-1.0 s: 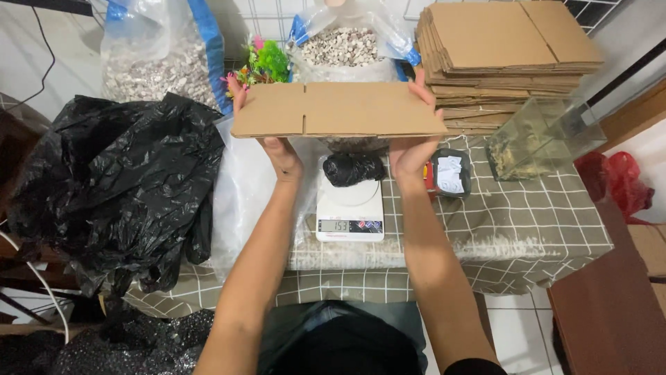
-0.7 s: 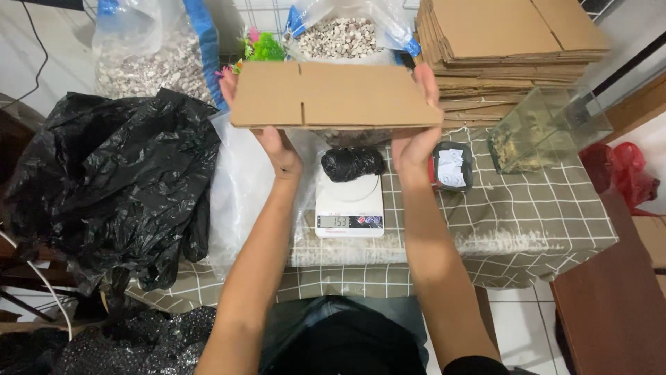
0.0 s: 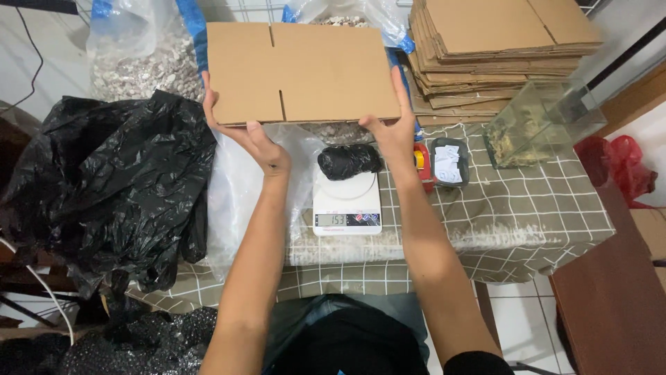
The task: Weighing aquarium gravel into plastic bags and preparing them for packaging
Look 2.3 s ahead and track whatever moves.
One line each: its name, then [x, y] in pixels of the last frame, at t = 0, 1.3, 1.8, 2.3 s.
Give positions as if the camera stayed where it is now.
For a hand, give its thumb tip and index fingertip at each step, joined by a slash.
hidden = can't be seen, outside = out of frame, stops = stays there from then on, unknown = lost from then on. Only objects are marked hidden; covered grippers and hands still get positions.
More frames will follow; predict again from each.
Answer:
brown cardboard box: [302, 73] [306, 71] [320, 62] [338, 78]
left hand: [250, 120]/[210, 92] [291, 119]/[258, 94] [292, 118]/[252, 83] [274, 123]/[251, 78]
right hand: [359, 115]/[394, 67] [372, 102]/[377, 83] [372, 103]/[395, 62] [401, 108]/[411, 78]

